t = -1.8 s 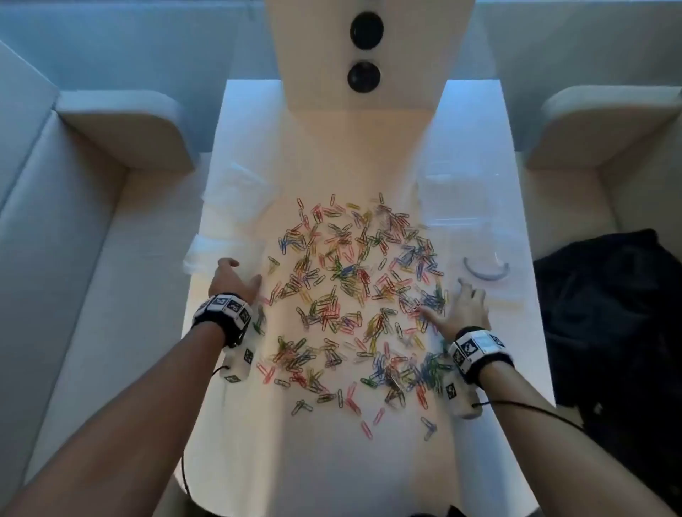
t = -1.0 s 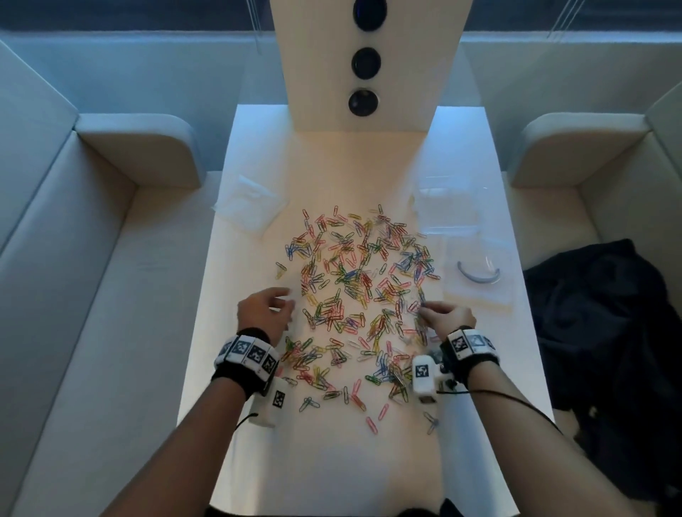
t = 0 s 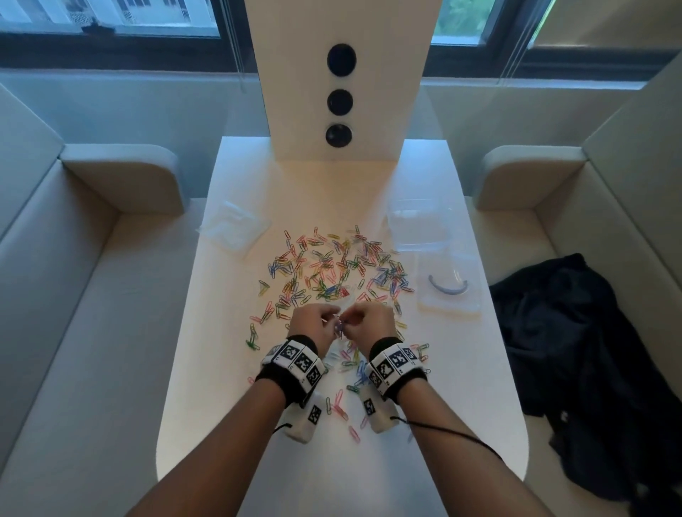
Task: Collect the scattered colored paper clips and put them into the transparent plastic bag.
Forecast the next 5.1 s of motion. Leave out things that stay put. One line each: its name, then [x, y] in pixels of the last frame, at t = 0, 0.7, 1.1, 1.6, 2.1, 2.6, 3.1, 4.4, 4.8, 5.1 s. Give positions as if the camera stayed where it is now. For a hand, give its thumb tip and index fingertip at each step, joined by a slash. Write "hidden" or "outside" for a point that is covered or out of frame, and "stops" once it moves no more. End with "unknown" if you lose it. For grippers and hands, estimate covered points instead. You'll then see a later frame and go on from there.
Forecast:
small transparent plastic bag: [338, 325] [326, 326] [301, 337] [332, 346] [347, 341] [353, 340] [353, 337] [326, 357] [339, 352] [338, 342]
left hand: [333, 319]/[338, 310] [315, 326]/[319, 315] [287, 334]/[290, 321] [323, 343]/[326, 332] [341, 340]/[347, 331] [345, 339]/[348, 327] [348, 341]/[350, 325] [321, 359]/[320, 341] [337, 353]/[334, 337] [335, 345]/[335, 331]
right hand: [342, 324]/[341, 320] [383, 329]/[397, 314] [372, 371]/[382, 345] [388, 342]/[388, 339] [357, 331]/[354, 326] [354, 339]/[353, 338] [359, 331]/[355, 331] [374, 369]/[373, 365] [354, 334]/[350, 325] [348, 346]/[341, 334]

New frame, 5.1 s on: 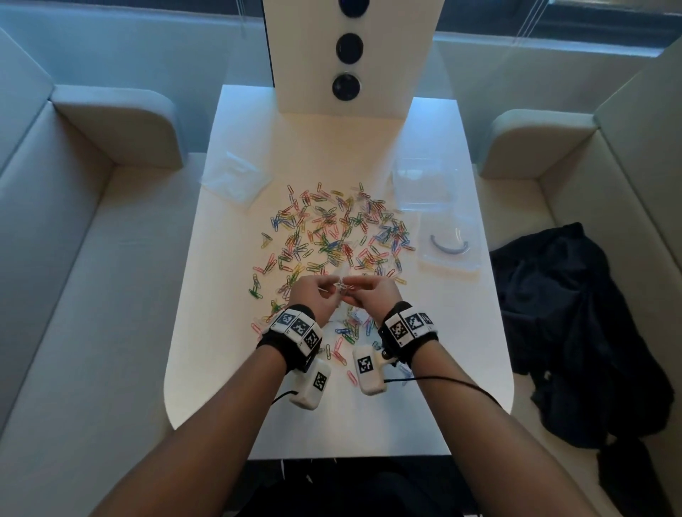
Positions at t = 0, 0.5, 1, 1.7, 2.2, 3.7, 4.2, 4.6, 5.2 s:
small transparent plastic bag: [341, 290] [346, 289] [339, 287] [337, 293] [350, 291] [333, 279] [333, 285] [312, 280] [200, 279]
left hand: [338, 292]/[339, 280] [344, 286]/[342, 276] [334, 286]/[332, 273] [331, 293]/[330, 280] [349, 291]/[348, 278] [328, 279]/[327, 264] [331, 280]/[331, 267] [310, 262]/[315, 250] [192, 274]/[193, 257]
right hand: [350, 294]/[344, 283] [353, 290]/[341, 288] [373, 387]/[410, 335] [375, 312]/[367, 312] [354, 284]/[353, 279] [364, 269]/[361, 261] [342, 284]/[335, 273] [323, 265]/[318, 262] [248, 312]/[243, 277]

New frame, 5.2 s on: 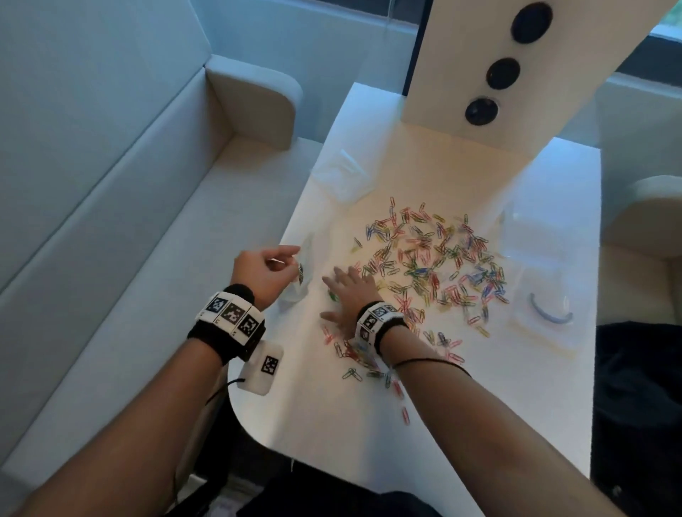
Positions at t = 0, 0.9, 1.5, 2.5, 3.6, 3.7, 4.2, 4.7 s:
small transparent plastic bag: [299, 274] [337, 307] [363, 313] [337, 290] [357, 304] [363, 306] [379, 308] [385, 314]
small bunch of green paper clips: [332, 295] [395, 293] hidden [338, 290] hidden hidden hidden hidden
left hand: [294, 268]/[299, 252] [333, 308]/[336, 292] [359, 311]/[364, 298] [330, 288]/[334, 271] [353, 311]/[356, 296] [358, 313]/[360, 298] [377, 311]/[381, 294] [381, 314]/[385, 299]
right hand: [323, 313]/[327, 277] [394, 307]/[395, 297] [368, 319]/[357, 311] [376, 305]/[362, 309] [415, 327]/[411, 321] [420, 318]/[419, 312] [394, 319]/[384, 303] [388, 312]/[387, 307]

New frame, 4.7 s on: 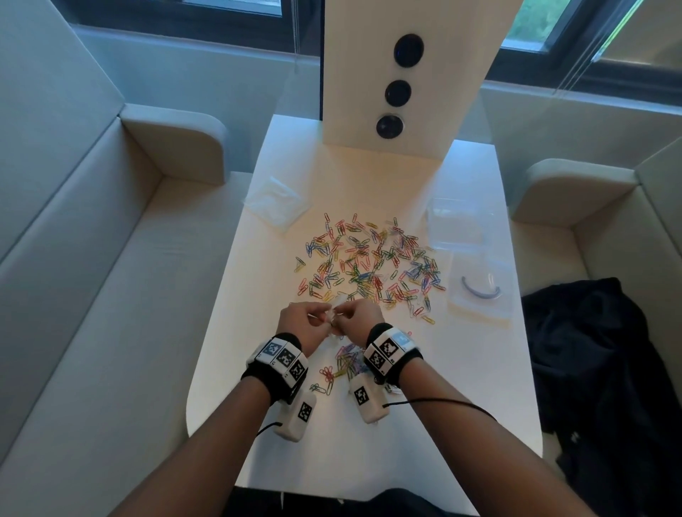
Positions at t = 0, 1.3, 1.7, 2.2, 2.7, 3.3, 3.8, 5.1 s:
small transparent plastic bag: [332, 322] [314, 321] [329, 317] [336, 326] [334, 326] [314, 316] [303, 318] [329, 326]
left hand: [328, 322]/[330, 308] [307, 323]/[307, 305] [323, 328]/[323, 310] [332, 329]/[332, 313] [334, 328]/[334, 311] [304, 310]/[307, 295] [297, 300]/[297, 298] [322, 317]/[324, 309]
right hand: [335, 320]/[334, 316] [376, 349]/[370, 348] [376, 318]/[371, 308] [343, 327]/[337, 316] [338, 325]/[336, 315] [365, 366]/[388, 329] [361, 340]/[356, 337] [332, 324]/[333, 316]

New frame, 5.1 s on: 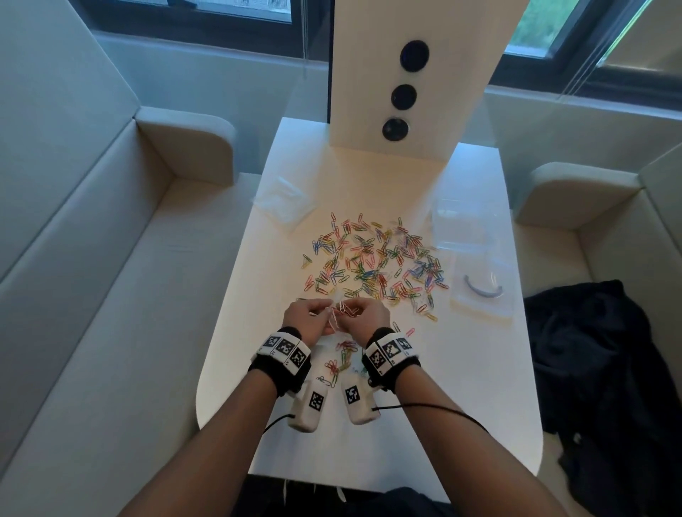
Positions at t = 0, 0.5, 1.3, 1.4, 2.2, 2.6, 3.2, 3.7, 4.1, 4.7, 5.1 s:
small transparent plastic bag: [335, 319] [329, 317] [285, 323] [263, 325] [295, 339] [314, 329] [336, 311] [328, 307] [303, 296] [290, 308] [310, 311]
left hand: [328, 310]/[330, 303] [326, 310]/[329, 303] [265, 307]/[274, 297] [248, 310]/[256, 300] [291, 326]/[296, 317] [311, 317]/[313, 308] [335, 293]/[336, 289] [326, 290]/[328, 283] [288, 287]/[291, 278] [287, 295]/[289, 287] [309, 300]/[311, 290]
right hand: [338, 317]/[339, 309] [332, 313]/[336, 307] [346, 295]/[339, 289] [323, 309]/[321, 290] [366, 329]/[357, 328] [368, 305]/[368, 297] [350, 304]/[334, 295] [329, 294]/[327, 299] [339, 308]/[330, 305] [353, 345]/[352, 325] [387, 319]/[381, 320]

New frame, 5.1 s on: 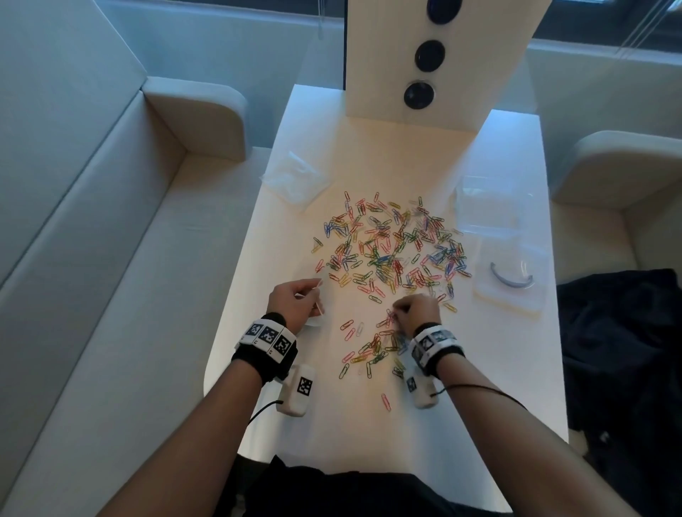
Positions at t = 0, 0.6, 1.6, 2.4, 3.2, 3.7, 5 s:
small transparent plastic bag: [317, 302] [344, 304] [317, 304] [343, 311] [365, 316] [339, 307] [352, 305]
left hand: [315, 290]/[318, 279] [340, 296]/[343, 287] [307, 292]/[311, 281] [340, 303]/[345, 294] [361, 304]/[366, 296] [328, 292]/[333, 283] [349, 292]/[356, 286]
right hand: [400, 309]/[394, 310] [356, 299]/[351, 299] [347, 370]/[344, 326] [409, 315]/[409, 310] [367, 308]/[363, 309] [386, 391]/[427, 332] [367, 301]/[362, 288]

